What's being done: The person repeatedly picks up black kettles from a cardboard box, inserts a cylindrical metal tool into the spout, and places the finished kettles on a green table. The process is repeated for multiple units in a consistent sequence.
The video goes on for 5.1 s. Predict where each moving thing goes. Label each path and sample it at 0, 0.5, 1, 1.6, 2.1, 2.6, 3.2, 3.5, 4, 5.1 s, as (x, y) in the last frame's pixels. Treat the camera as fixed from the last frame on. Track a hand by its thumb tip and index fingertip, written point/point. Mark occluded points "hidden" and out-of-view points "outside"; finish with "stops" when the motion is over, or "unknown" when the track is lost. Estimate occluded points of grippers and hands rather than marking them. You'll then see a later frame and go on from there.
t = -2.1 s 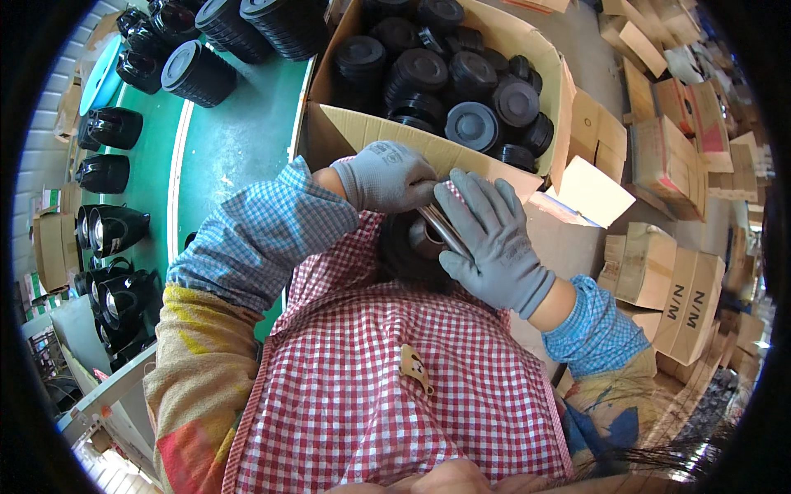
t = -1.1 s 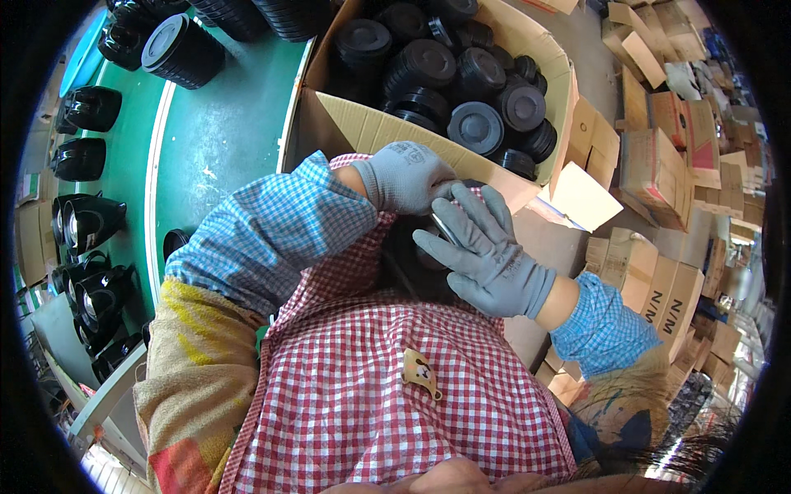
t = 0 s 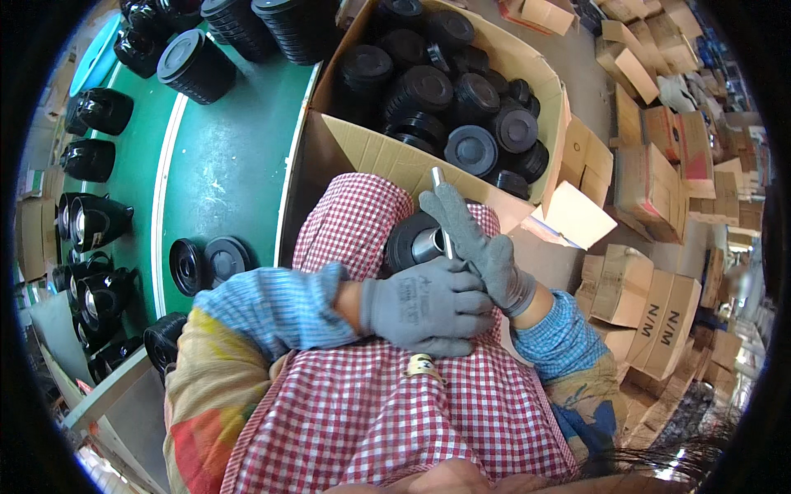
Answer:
metal T-handle tool: (440, 238) (444, 242) (454, 233) (442, 235) (454, 221) (436, 232) (438, 228) (440, 238) (439, 237) (544, 232)
glossy black kettle: (408, 245) (408, 245) (408, 245) (408, 245) (408, 245) (408, 245) (408, 245) (408, 245) (408, 245) (429, 254)
left hand: (469, 348)/(472, 326) (461, 332)/(459, 320) (427, 296)/(421, 293) (434, 257)/(428, 222) (429, 218)/(436, 207) (414, 239)/(438, 209) (415, 212)/(437, 197) (425, 227)/(426, 216) (449, 197)/(428, 202) (399, 232)/(391, 186)
right hand: (509, 234)/(435, 189) (439, 223)/(444, 222) (456, 268)/(463, 224) (450, 260)/(457, 221) (465, 239)/(470, 219) (448, 245)/(438, 219) (446, 248)/(458, 215) (448, 262)/(451, 228) (438, 256)/(437, 237) (530, 245)/(518, 258)

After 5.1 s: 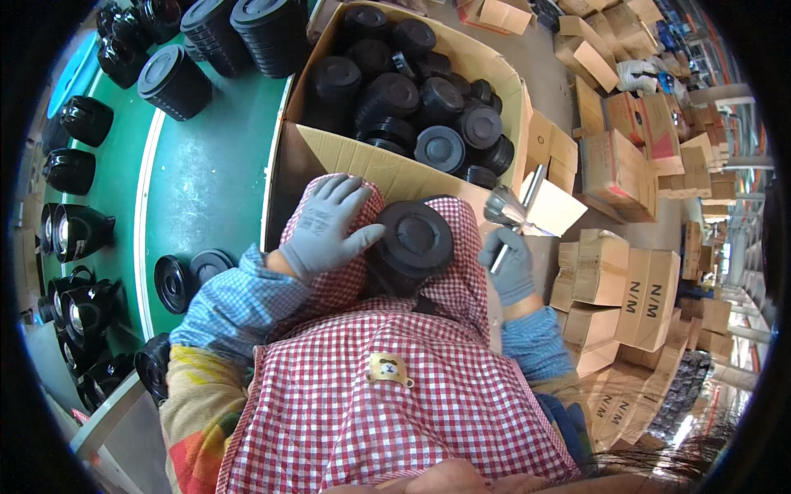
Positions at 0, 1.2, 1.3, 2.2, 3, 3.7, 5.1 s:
metal T-handle tool: (514, 215) (461, 243) (470, 244) (494, 255) (455, 196) (430, 192) (448, 180)
glossy black kettle: (408, 251) (411, 294) (416, 292) (428, 299) (401, 246) (152, 180) (126, 57)
left hand: (378, 229)/(365, 188) (421, 281)/(406, 242) (419, 282)/(404, 239) (391, 362)/(406, 320) (341, 224)/(372, 228) (152, 231)/(145, 204) (96, 116)/(96, 108)
right hand: (503, 229)/(493, 242) (429, 289)/(466, 234) (435, 291)/(465, 232) (474, 269)/(473, 248) (427, 218)/(414, 202) (419, 205)/(417, 194) (429, 182)/(436, 173)

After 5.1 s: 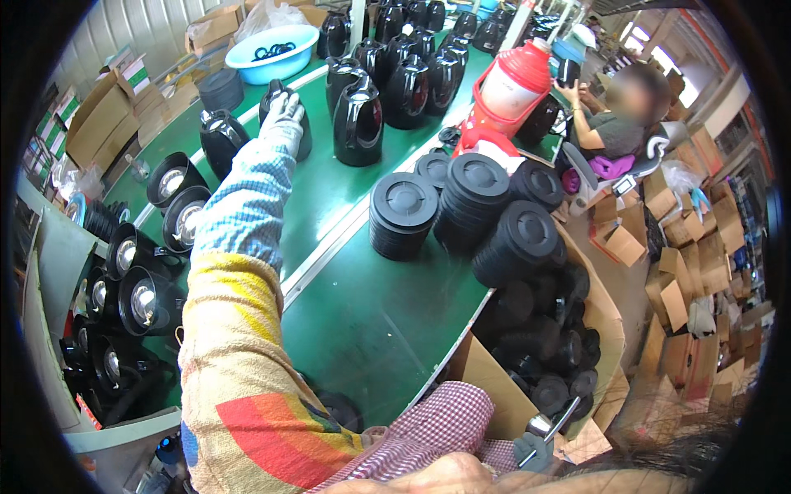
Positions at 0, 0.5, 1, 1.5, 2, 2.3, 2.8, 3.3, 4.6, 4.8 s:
metal T-handle tool: (550, 429) (581, 424) (583, 471) (550, 467) (522, 472) (520, 476) (529, 473) (539, 470) (520, 467) (519, 465)
glossy black kettle: (285, 121) (311, 269) (508, 464) (465, 479) stops
left hand: (292, 137)/(294, 126) (304, 235)/(294, 216) outside/(469, 481) outside (517, 456)/(528, 446) (517, 455)/(523, 451) (528, 446)/(526, 437) outside (515, 463)/(502, 454) (513, 445)/(493, 442)
right hand: (537, 425)/(544, 419) (561, 439)/(557, 442) (578, 485)/(571, 454) (539, 490)/(545, 465) (525, 487)/(525, 467) (524, 491)/(524, 477) outside/(523, 445) (572, 453)/(533, 432) (530, 471)/(534, 431) (543, 476)/(536, 437)

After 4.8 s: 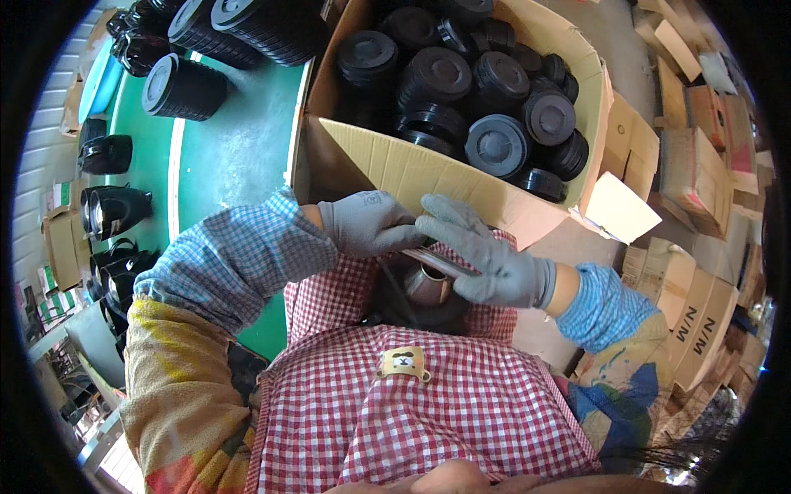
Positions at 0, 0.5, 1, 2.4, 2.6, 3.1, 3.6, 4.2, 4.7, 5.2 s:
metal T-handle tool: (433, 270) (485, 256) (536, 242) (499, 222) (500, 220) (505, 252) (492, 274) (560, 265) (540, 280) (447, 283)
glossy black kettle: (418, 300) (418, 300) (423, 284) (129, 89) stops
glossy black kettle: (106, 154) (106, 154) (106, 154) (107, 142) (112, 142) (133, 152) (226, 237) (407, 309) (422, 307) (428, 302)
left hand: (421, 238)/(408, 240) (483, 236)/(477, 236) (356, 337)/(384, 335) (110, 133)/(106, 126) (117, 142)/(116, 138) (120, 160)/(119, 153) (197, 211)/(202, 205) (313, 371)/(297, 301) (382, 343)/(375, 286) (402, 264)/(415, 238)
right hand: (457, 291)/(421, 218) (406, 299)/(393, 234) (517, 279)/(564, 206) (465, 213)/(489, 181) (455, 205)/(480, 173) (449, 229)/(473, 184) (471, 306)/(490, 237) (516, 297)/(509, 240) (534, 303)/(538, 259) (475, 290)/(463, 248)

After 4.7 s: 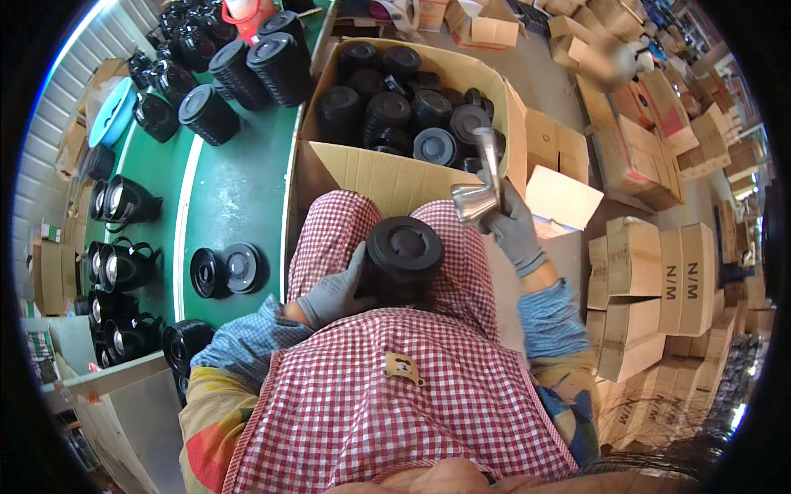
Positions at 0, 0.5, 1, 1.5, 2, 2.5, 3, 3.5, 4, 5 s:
metal T-handle tool: (482, 194) (415, 201) (408, 204) (407, 179) (411, 188) (414, 200) (407, 193) (409, 185) (466, 163) (288, 172)
glossy black kettle: (402, 262) (406, 248) (406, 248) (406, 248) (406, 248) (406, 248) (406, 248) (406, 248) (375, 237) (172, 103)
left hand: (371, 300)/(361, 240) (380, 192)/(387, 177) (386, 183)/(389, 197) (384, 205)/(392, 190) (401, 241)/(416, 229) (404, 213)/(396, 210) (396, 197)/(388, 206) (403, 155)/(403, 144) (343, 272)/(353, 245) (175, 103)/(179, 110)
right hand: (484, 213)/(476, 181) (436, 210)/(421, 187) (414, 232)/(396, 185) (440, 146)/(387, 149) (411, 198)/(411, 194) (410, 214)/(422, 204) (422, 198)/(403, 163) (418, 215)/(412, 174) (463, 187)/(455, 183) (311, 184)/(302, 168)

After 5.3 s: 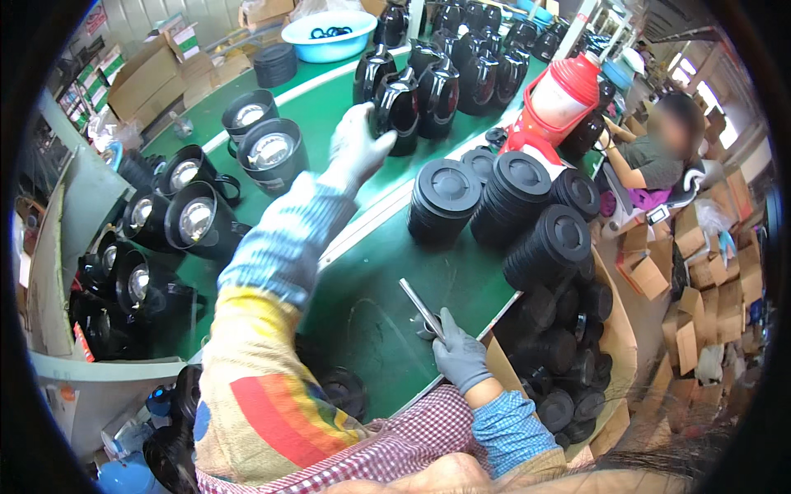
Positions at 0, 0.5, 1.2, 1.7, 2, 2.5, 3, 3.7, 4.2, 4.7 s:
black kettle with silver liner: (274, 158) (280, 171) (486, 491) (478, 489) (468, 486) (485, 490) (497, 490) outside outside outside
round black base cap: (447, 185) (447, 185) (447, 185) (447, 185) (447, 185) (447, 185) (430, 198) outside outside outside
short stack of black caps: (441, 210) (441, 210) (441, 210) (441, 210) (441, 210) (441, 210) (438, 220) (414, 385) stops
left hand: (393, 134)/(370, 108) (290, 207)/(290, 176) (462, 460)/(483, 466) (473, 470)/(497, 448) (473, 466)/(500, 463) (454, 237)/(441, 192) (411, 237)/(433, 202) outside/(542, 474) (501, 485)/(504, 483) (510, 482)/(507, 481)
right hand: (436, 342)/(445, 310) (492, 397)/(506, 364) outside/(523, 492) outside outside outside/(499, 483) (524, 482)/(534, 470) outside/(541, 467) outside/(503, 493) (507, 487)/(507, 491)

